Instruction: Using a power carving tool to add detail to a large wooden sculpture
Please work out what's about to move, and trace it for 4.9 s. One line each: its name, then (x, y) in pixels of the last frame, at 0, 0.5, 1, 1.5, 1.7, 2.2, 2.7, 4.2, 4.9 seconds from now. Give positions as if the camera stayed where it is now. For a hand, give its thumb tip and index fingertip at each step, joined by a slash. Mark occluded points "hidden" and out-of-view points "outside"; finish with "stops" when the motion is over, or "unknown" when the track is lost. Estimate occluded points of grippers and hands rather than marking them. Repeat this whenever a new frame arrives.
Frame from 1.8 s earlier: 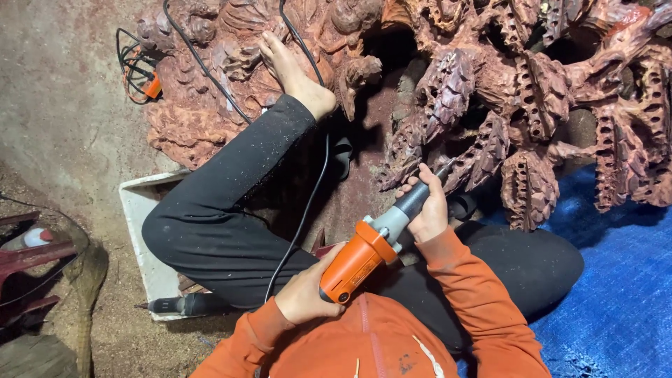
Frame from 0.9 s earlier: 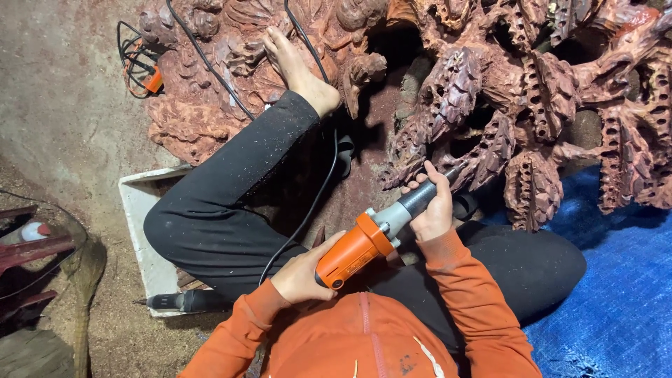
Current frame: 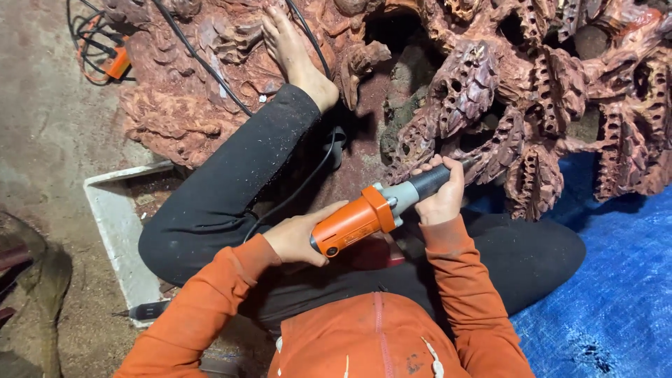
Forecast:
orange and grey power carving tool: (379, 209) (384, 218) (387, 231) (383, 238) (378, 242) (395, 222) (390, 239) (411, 235) (410, 229)
left hand: (334, 268)/(348, 203) (343, 279)/(352, 215) (342, 294)/(356, 231) (340, 301)/(353, 240) (373, 85)/(313, 64) (49, 62)/outside (354, 256)/(354, 199) (381, 288)/(391, 244) (379, 282)/(387, 234)
right hand: (443, 157)/(440, 157) (443, 161)/(438, 154) (441, 168)/(435, 168) (435, 175)/(428, 169) (428, 176)/(422, 174) (455, 161)/(454, 163) (452, 180)/(450, 180) (454, 173)/(452, 169) (458, 169)/(458, 167)

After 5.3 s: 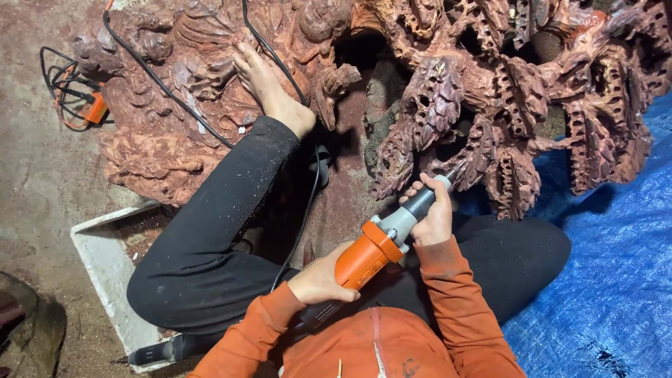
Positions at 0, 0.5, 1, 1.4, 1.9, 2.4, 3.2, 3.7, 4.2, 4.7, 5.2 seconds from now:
orange and grey power carving tool: (382, 240) (380, 251) (390, 234) (390, 233) (388, 232) (383, 229) (379, 227) (369, 237) (360, 310) (392, 239) (385, 224)
left hand: (361, 298)/(361, 244) (357, 309)/(359, 257) (369, 292)/(371, 240) (370, 289)/(371, 241) (368, 288)/(368, 239) (362, 285)/(362, 235) (362, 284)/(361, 235) (476, 377)/(487, 366) outside (377, 307)/(367, 238) (361, 310)/(353, 244)
right hand: (426, 179)/(425, 176) (418, 188)/(416, 179) (429, 165)/(425, 157) (426, 165)/(425, 157) (424, 166)/(425, 156) (422, 166)/(421, 153) (416, 159)/(415, 151) (407, 172)/(406, 166) (392, 244)/(390, 236) (430, 164)/(429, 157) (423, 148)/(420, 136)

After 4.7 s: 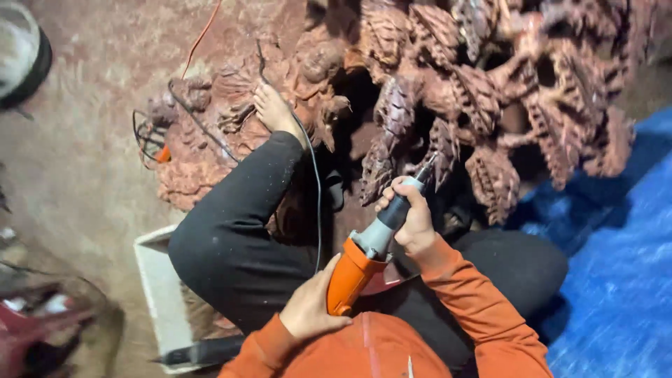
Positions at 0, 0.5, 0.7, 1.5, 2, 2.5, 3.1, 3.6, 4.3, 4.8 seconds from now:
orange and grey power carving tool: (364, 256) (364, 246) (368, 244) (365, 237) (368, 237) (370, 236) (373, 238) (367, 236) (362, 242) (365, 243)
left hand: (346, 321)/(341, 254) (330, 321)/(335, 264) (339, 313)/(343, 261) (326, 299)/(335, 248) (335, 299)/(342, 249) (338, 297)/(344, 247) (343, 303)/(347, 253) (330, 300)/(341, 250) (339, 309)/(335, 251) (338, 309)/(340, 260)
right hand: (399, 189)/(400, 184) (400, 179)/(400, 169) (403, 177)/(402, 168) (401, 180)/(410, 175) (401, 181)/(413, 176) (404, 178)/(414, 170) (402, 178)/(413, 170) (402, 180)/(411, 172) (392, 178)/(399, 175) (388, 179)/(397, 173)

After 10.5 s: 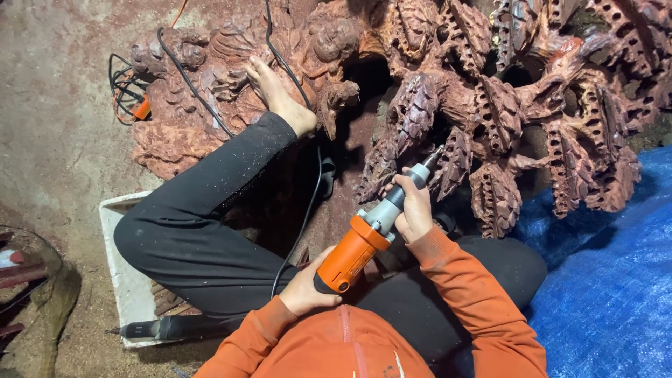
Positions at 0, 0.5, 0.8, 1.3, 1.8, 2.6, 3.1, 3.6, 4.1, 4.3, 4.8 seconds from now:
orange and grey power carving tool: (371, 233) (366, 231) (367, 234) (385, 226) (388, 225) (382, 219) (397, 196) (407, 185) (404, 188) (398, 189) (371, 220)
left hand: (337, 301)/(339, 248) (332, 304)/(330, 244) (335, 309)/(330, 248) (358, 330)/(343, 249) (359, 331)/(352, 248) (350, 310)/(337, 239) (367, 299)/(357, 207) (386, 287)/(380, 188) (375, 286)/(374, 191) (359, 288)/(366, 197) (329, 308)/(332, 231)
right hand: (397, 179)/(405, 168) (400, 178)/(404, 166) (401, 179)/(404, 164) (410, 167)/(406, 164) (412, 168)/(407, 161) (412, 163)/(408, 153) (421, 146)/(416, 144) (428, 140)/(425, 144) (429, 140)/(427, 144) (425, 142)/(425, 145) (407, 156)/(403, 159)

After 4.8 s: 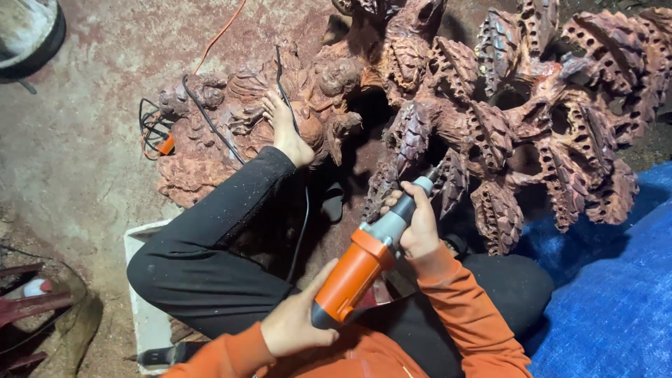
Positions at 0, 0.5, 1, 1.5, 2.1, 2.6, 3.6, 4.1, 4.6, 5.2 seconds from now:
orange and grey power carving tool: (374, 249) (378, 253) (376, 264) (377, 264) (371, 270) (369, 265) (367, 260) (367, 256) (366, 253) (368, 259)
left hand: (332, 337)/(335, 260) (346, 339)/(344, 266) (346, 345)/(340, 276) (348, 346)/(339, 280) (340, 348)/(333, 281) (336, 340)/(331, 275) (347, 332)/(337, 263) (337, 334)/(332, 268) (337, 333)/(334, 268) (343, 334)/(335, 272)
right hand: (407, 186)/(404, 189) (408, 189)/(404, 190) (408, 200)/(403, 193) (409, 202)/(403, 197) (404, 208)/(403, 197) (403, 204)/(402, 194) (396, 197)/(399, 191) (395, 193)/(397, 190) (395, 190)/(394, 193) (394, 196)/(394, 195)

